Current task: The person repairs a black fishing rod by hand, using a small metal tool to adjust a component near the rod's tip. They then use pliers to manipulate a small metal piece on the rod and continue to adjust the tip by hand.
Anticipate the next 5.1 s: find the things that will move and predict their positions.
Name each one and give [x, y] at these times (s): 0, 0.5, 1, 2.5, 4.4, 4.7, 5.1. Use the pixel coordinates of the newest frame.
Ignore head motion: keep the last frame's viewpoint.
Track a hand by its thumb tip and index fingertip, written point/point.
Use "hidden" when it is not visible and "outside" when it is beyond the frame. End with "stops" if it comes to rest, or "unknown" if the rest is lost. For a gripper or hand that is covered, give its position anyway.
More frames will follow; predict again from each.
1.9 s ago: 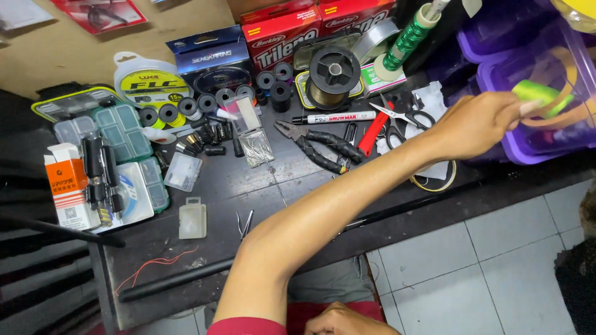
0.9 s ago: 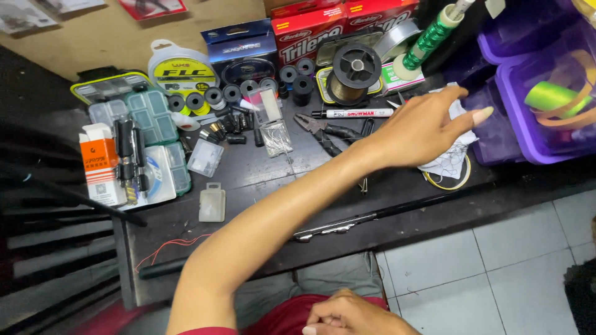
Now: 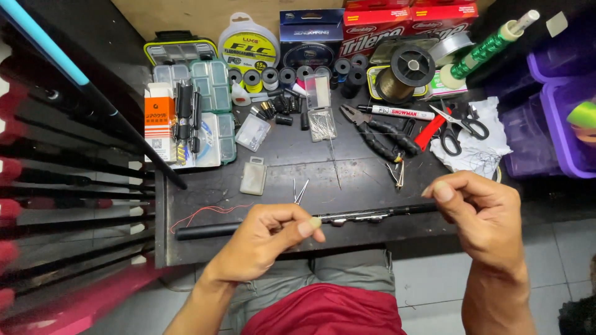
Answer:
black fishing rod: [382, 213] [382, 213] [382, 213] [392, 206] [390, 249] [384, 267] [390, 244]
thin thread: [372, 207] [361, 215] [324, 197] [493, 241] hidden hidden hidden
left hand: [313, 224]/[320, 242] [270, 190]/[283, 206] [309, 195]/[318, 205] [397, 217]/[386, 199] [355, 274]/[349, 254] [337, 295]/[338, 273] [326, 294]/[324, 273]
right hand: [437, 187]/[429, 198] [450, 233]/[439, 237] [492, 250]/[497, 233] [511, 245]/[499, 243] outside outside [493, 302]/[478, 288]

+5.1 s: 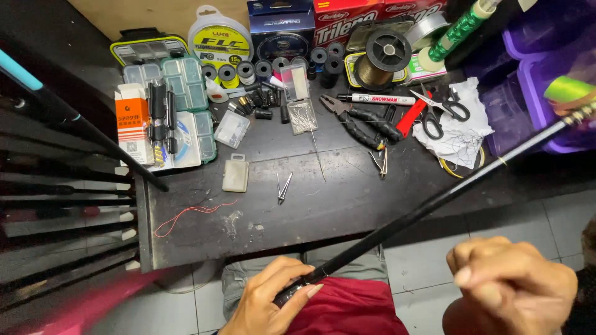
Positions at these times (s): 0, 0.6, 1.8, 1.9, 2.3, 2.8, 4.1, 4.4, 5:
black fishing rod: [382, 234] [347, 149] [327, 149] [326, 150] [324, 151] [326, 156] [329, 162] [331, 161] [336, 160]
thin thread: hidden [397, 167] [313, 217] [312, 218] [312, 220] [302, 213] [309, 211] [311, 215] [315, 213]
left hand: [317, 288]/[314, 268] [307, 260]/[300, 245] [317, 238]/[290, 209] [316, 238]/[291, 209] [312, 238]/[295, 210] [293, 214]/[311, 222] [296, 223]/[298, 207] [309, 225]/[299, 207] [302, 218]/[307, 216]
right hand: [478, 287]/[463, 274] [413, 168]/[407, 174] [321, 223]/[321, 226] [321, 224]/[320, 229] [322, 225]/[322, 229] [333, 235]/[335, 197] [319, 207]/[313, 197] [320, 209]/[317, 198] [322, 213]/[327, 210]

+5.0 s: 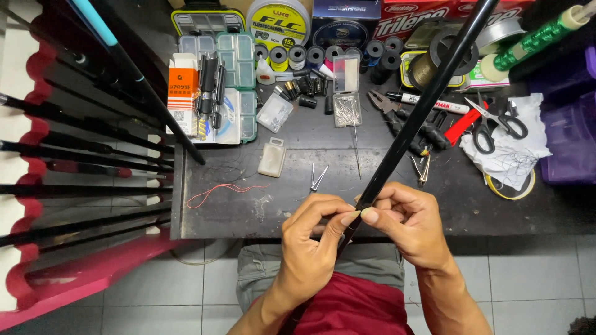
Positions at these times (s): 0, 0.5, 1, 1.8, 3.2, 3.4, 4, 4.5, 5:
black fishing rod: [391, 160] [388, 161] [385, 164] [393, 166] [380, 165] [380, 165] [384, 165] [387, 166] [393, 165]
thin thread: [359, 211] [358, 213] [359, 213] hidden [358, 223] [357, 221] [363, 224] stops
left hand: [350, 215]/[354, 214] [348, 220]/[348, 217] [343, 218]/[346, 217] [349, 225]/[349, 223] [339, 217]/[339, 216] [336, 216]/[337, 215] [344, 224]/[342, 222] [345, 224]/[346, 222] [347, 225]/[348, 220]
right hand: [364, 213]/[369, 210] [362, 216]/[363, 209] [390, 227]/[391, 214] [450, 111]/[414, 114] [375, 229]/[370, 235] [372, 227]/[367, 230] [377, 231]/[376, 234] [378, 233]/[375, 232] [381, 233]/[373, 234]

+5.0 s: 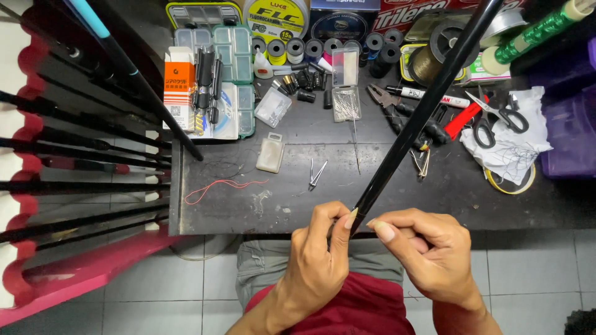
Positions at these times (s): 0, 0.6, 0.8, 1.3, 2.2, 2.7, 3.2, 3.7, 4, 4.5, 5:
black fishing rod: [392, 160] [390, 160] [392, 161] [410, 164] [398, 158] [395, 159] [380, 158] [387, 160] stops
thin thread: [364, 221] [362, 223] [365, 217] [366, 229] [364, 212] [370, 216] [381, 219] [388, 221] stops
left hand: [346, 221]/[347, 215] [344, 218]/[345, 218] [345, 217]/[346, 219] [351, 216]/[354, 221] [366, 232]/[354, 209] [359, 224]/[355, 208] [351, 227]/[343, 206] [354, 238]/[352, 207] [356, 244]/[354, 210] [355, 241]/[360, 215] [367, 256]/[353, 219]
right hand: [380, 229]/[372, 230] [375, 231]/[370, 230] [375, 227]/[373, 221] [374, 231]/[374, 199] [372, 213]/[377, 188] [380, 218]/[382, 189] [410, 232]/[411, 239] [419, 231]/[421, 237] [416, 231]/[418, 238] [416, 232]/[418, 238] [422, 233]/[424, 240]

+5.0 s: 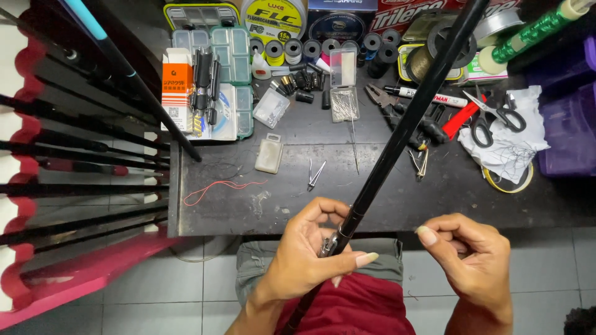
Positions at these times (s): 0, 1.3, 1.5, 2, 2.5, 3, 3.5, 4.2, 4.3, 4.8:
black fishing rod: [386, 160] [386, 161] [380, 161] [377, 162] [381, 161] [392, 162] [393, 161] [400, 163] stops
left hand: [367, 255]/[353, 219] [363, 249]/[340, 232] [355, 247]/[341, 236] [354, 243]/[352, 231] [358, 248]/[349, 234] [360, 256]/[346, 242] [358, 260]/[342, 240] [351, 248]/[368, 245] [351, 246]/[370, 241] [359, 257]/[362, 249]
right hand: [422, 232]/[424, 239] [428, 239]/[430, 245] [432, 238]/[435, 245] [440, 244]/[442, 249] [438, 241]/[441, 246] [434, 238]/[437, 245] [437, 238]/[440, 243] [428, 239]/[430, 245] [427, 240]/[429, 245] [423, 240]/[425, 245]

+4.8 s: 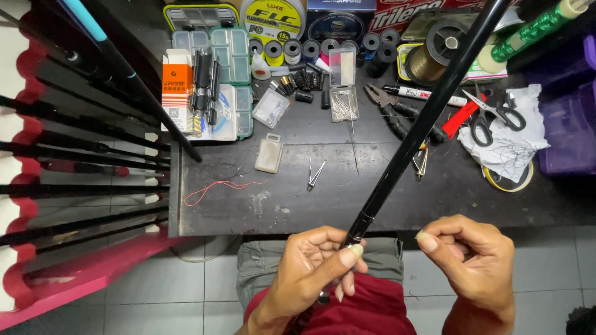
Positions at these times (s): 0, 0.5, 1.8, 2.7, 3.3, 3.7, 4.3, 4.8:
black fishing rod: [399, 162] [388, 162] [374, 163] [387, 163] [389, 161] [387, 161] [364, 149] [365, 148]
small V-shaped metal clip tool: [420, 163] [420, 163] [420, 163] [420, 163] [420, 163] [420, 163] [421, 159] [420, 176]
thin thread: [395, 227] [394, 227] [383, 229] [384, 230] [378, 231] [373, 226] hidden hidden
left hand: [358, 256]/[362, 249] [342, 243]/[364, 247] [346, 257]/[346, 246] [354, 262]/[348, 226] [365, 232]/[364, 254] [358, 223]/[360, 244] [337, 206]/[318, 234] [339, 203]/[319, 228]
right hand: [422, 239]/[424, 244] [426, 238]/[429, 245] [418, 242]/[420, 249] [413, 242]/[414, 249] [398, 241]/[401, 249] [389, 235]/[394, 244] [416, 169]/[443, 160] [420, 187]/[437, 165]

